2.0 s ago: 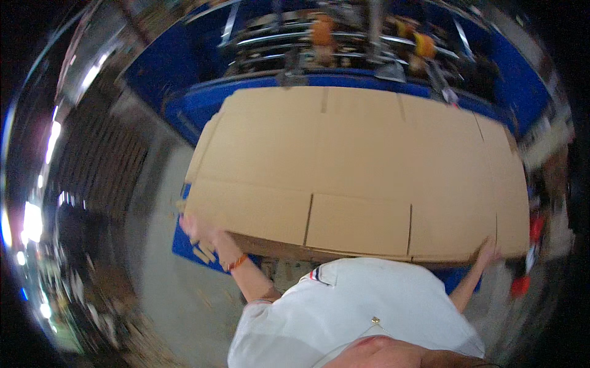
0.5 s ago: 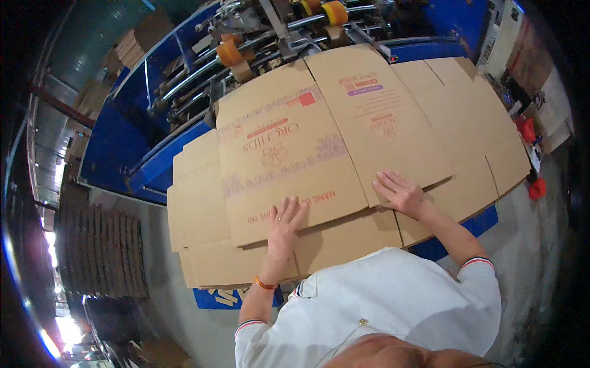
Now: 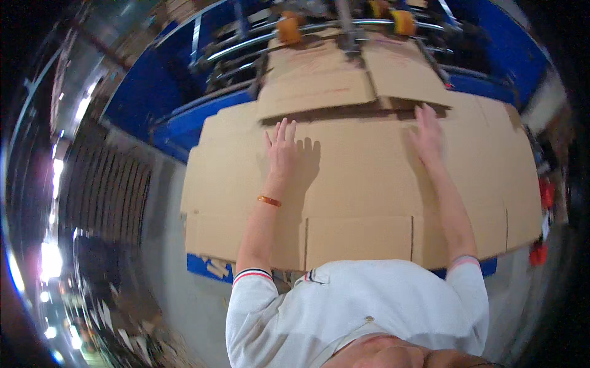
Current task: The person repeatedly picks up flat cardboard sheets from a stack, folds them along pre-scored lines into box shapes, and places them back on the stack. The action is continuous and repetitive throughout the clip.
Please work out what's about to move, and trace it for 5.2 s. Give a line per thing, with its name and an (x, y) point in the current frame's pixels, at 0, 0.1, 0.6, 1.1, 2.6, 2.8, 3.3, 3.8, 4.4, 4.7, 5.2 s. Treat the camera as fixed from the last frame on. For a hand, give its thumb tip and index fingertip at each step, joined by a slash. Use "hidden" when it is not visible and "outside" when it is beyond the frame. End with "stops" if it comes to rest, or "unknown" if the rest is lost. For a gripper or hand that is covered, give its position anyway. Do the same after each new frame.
printed cardboard box blank: (358, 177) (358, 177) (346, 175) (340, 181) (379, 157) (377, 144) (332, 66) stops
printed cardboard box blank: hidden hidden hidden hidden (381, 243) (381, 243) (381, 243) (336, 184) (363, 188) (364, 178) (398, 189)
left hand: (295, 143)/(291, 125) (265, 158)/(253, 146) (198, 183)/(187, 191) (141, 201)/(149, 188) (306, 226)/(329, 209) (309, 200)/(331, 182) (260, 160)/(256, 143) (203, 179)/(193, 190) (144, 215)/(150, 197) (228, 247)/(206, 230) (213, 213)/(206, 207)
right hand: (411, 133)/(417, 113) (425, 154)/(431, 137) (439, 175)/(443, 161) (465, 206)/(472, 196) (405, 233)/(405, 213) (404, 207)/(405, 189) (432, 167)/(436, 147) (442, 182)/(446, 167) (468, 220)/(479, 213) (511, 251)/(509, 252) (499, 253)/(504, 245)

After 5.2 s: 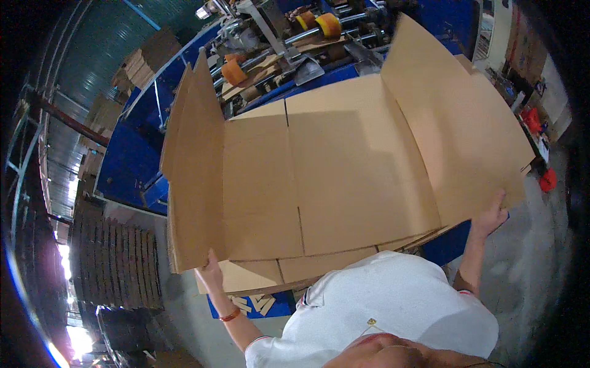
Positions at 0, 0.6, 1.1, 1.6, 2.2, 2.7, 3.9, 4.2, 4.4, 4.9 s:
printed cardboard box blank: (336, 170) (319, 155) (312, 127) (301, 124) (270, 84) (270, 84) (270, 84) hidden hidden hidden
printed cardboard box blank: (309, 268) (309, 268) (309, 268) (309, 268) (309, 268) (290, 195) (319, 186) (316, 172) (321, 166) (318, 164)
left hand: (209, 249)/(202, 246) (298, 239)/(308, 215) (284, 191)/(296, 168) (294, 177)/(301, 156) (200, 205)/(187, 204) (190, 240)/(188, 251) (196, 257)/(187, 253) (228, 245)/(222, 237) (281, 243)/(278, 224) (297, 254)/(306, 228)
right hand: (494, 193)/(496, 183) (389, 210)/(383, 189) (371, 159)/(361, 142) (373, 148)/(362, 128) (355, 93)/(357, 76) (372, 97)/(371, 89) (504, 198)/(501, 193) (456, 177)/(459, 162) (427, 186)/(427, 169) (393, 216)/(382, 199)

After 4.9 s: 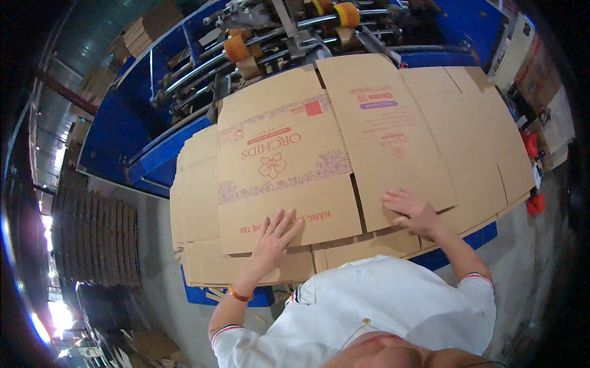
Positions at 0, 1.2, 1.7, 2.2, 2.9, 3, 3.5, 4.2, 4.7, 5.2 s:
printed cardboard box blank: (323, 152) (329, 155) (330, 156) (328, 151) (306, 133) (306, 120) (275, 65) stops
printed cardboard box blank: (355, 248) (355, 248) (355, 248) (355, 248) (355, 248) (355, 248) (355, 248) (299, 183) (309, 180) (323, 182)
left hand: (288, 248)/(301, 221) (214, 158)/(215, 174) (216, 156)/(217, 171) (240, 167)/(225, 161) (300, 209)/(293, 180) (300, 187)/(291, 160) (242, 158)/(222, 156) (184, 213)/(174, 219) (194, 304)/(188, 271) (165, 246)/(155, 239)
right hand: (396, 219)/(388, 200) (417, 94)/(422, 107) (407, 98)/(412, 97) (391, 110)/(393, 103) (388, 185)/(389, 152) (385, 161)/(384, 131) (379, 91)/(383, 76) (381, 108)/(379, 94) (466, 194)/(478, 188) (501, 229)/(499, 222)

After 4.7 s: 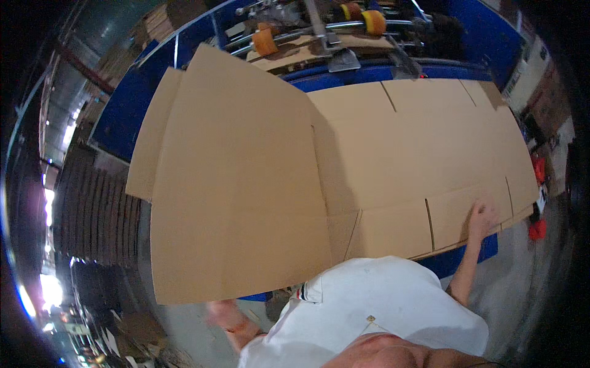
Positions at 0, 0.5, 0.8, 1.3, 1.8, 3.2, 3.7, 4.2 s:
printed cardboard box blank: (336, 170) (354, 172) (357, 168) (353, 145) (341, 108) (317, 55) (317, 55) hidden
printed cardboard box blank: hidden (294, 265) (294, 265) (294, 265) (294, 265) (313, 183) (351, 173) (365, 173)
left hand: (202, 285)/(199, 249) (178, 221)/(167, 213) (193, 222)/(189, 219) (289, 231)/(308, 212) (290, 171)/(304, 152) (157, 171)/(149, 172) (216, 246)/(197, 235) (197, 215)/(194, 212)
right hand: (478, 205)/(490, 200) (508, 243)/(506, 237) (482, 232)/(495, 224) (420, 209)/(420, 191) (394, 159)/(390, 141) (425, 175)/(427, 159) (509, 229)/(507, 231) (501, 226)/(505, 219)

